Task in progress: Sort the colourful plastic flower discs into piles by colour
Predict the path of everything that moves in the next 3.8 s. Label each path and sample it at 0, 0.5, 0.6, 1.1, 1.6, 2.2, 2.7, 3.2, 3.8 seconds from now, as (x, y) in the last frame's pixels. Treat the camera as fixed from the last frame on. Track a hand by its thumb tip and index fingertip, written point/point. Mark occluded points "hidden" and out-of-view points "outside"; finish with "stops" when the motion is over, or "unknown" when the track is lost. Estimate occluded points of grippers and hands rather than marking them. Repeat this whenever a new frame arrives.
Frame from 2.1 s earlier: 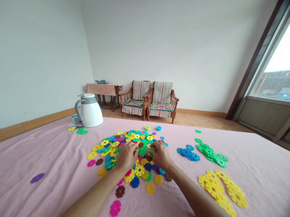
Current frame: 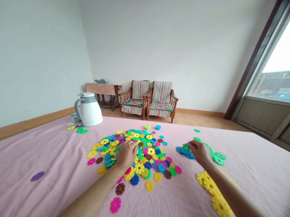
left hand: (136, 148)/(139, 149) (134, 144)/(137, 143) (130, 140)/(134, 138) (112, 133)/(116, 130) (124, 138)/(128, 139) (132, 160)/(135, 154) (126, 160)/(133, 155) (124, 160)/(130, 156) (124, 161)/(128, 156)
right hand: (189, 144)/(188, 147) (192, 146)/(190, 147) (177, 149)/(173, 150) (103, 211)/(106, 192) (142, 162)/(136, 158) (160, 177)/(153, 164) stops

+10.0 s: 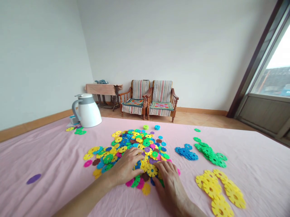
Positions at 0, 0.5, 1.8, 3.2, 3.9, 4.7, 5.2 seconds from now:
yellow flower disc: hidden (145, 165) (145, 165) (142, 165) (204, 183) hidden hidden
pile of yellow flower discs: (219, 189) (219, 189) (208, 183) (215, 187) stops
left hand: (143, 171)/(147, 160) (143, 169)/(148, 162) (142, 168)/(148, 163) (139, 158)/(143, 156) (138, 158)/(142, 157) (135, 153)/(139, 154) (135, 153)/(139, 155)
right hand: (156, 176)/(152, 167) (156, 174)/(153, 164) (207, 186)/(197, 164) (142, 170)/(143, 161) (203, 173)/(203, 177) (138, 173)/(138, 164) (144, 166)/(142, 165)

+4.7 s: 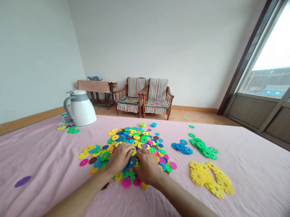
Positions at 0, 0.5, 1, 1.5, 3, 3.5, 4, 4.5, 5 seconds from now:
yellow flower disc: hidden (138, 158) (161, 152) (195, 161) hidden hidden hidden hidden hidden
pile of blue flower discs: (182, 148) (182, 148) (182, 148) (182, 148) (176, 137) stops
pile of yellow flower discs: (211, 177) (211, 177) (211, 177) (211, 177) (211, 177) (211, 177) (203, 171) (195, 163) (199, 163)
right hand: (136, 169)/(136, 160) (142, 162)/(140, 161) (165, 151)/(165, 153) (192, 151)/(193, 156) (172, 136)/(173, 136) (181, 137)/(181, 138) (197, 180)/(199, 159) (185, 165)/(185, 154) (182, 164)/(178, 153)

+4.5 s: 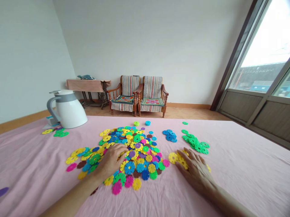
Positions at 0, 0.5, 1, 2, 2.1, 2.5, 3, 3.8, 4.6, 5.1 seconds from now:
left hand: (127, 153)/(129, 153) (127, 153)/(130, 153) (127, 153)/(130, 153) (140, 150)/(144, 148) (140, 148)/(144, 147) (134, 142)/(136, 140) (133, 139)/(133, 139) (160, 142)/(162, 142) (142, 143)/(141, 146) (149, 151)/(152, 148)
right hand: (178, 163)/(178, 152) (175, 162)/(171, 151) (167, 157)/(161, 150) (145, 180)/(142, 182) (145, 180)/(141, 181) (146, 180)/(144, 184) (157, 182)/(154, 181) (161, 192)/(153, 179) stops

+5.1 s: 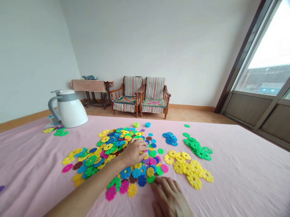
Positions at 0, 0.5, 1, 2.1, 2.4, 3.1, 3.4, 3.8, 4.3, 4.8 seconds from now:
yellow flower disc: hidden hidden hidden (140, 141) (154, 142) hidden hidden hidden hidden hidden
heap of mixed-colour flower discs: (121, 156) (121, 156) (120, 155) (114, 157) stops
right hand: (158, 200)/(150, 184) (169, 182)/(165, 175) (162, 184)/(154, 169) (138, 143)/(142, 140) (150, 140)/(149, 141) (158, 158)/(155, 160) (130, 179)/(125, 171) (129, 177)/(125, 175) (124, 179)/(124, 174) (129, 179)/(130, 170)

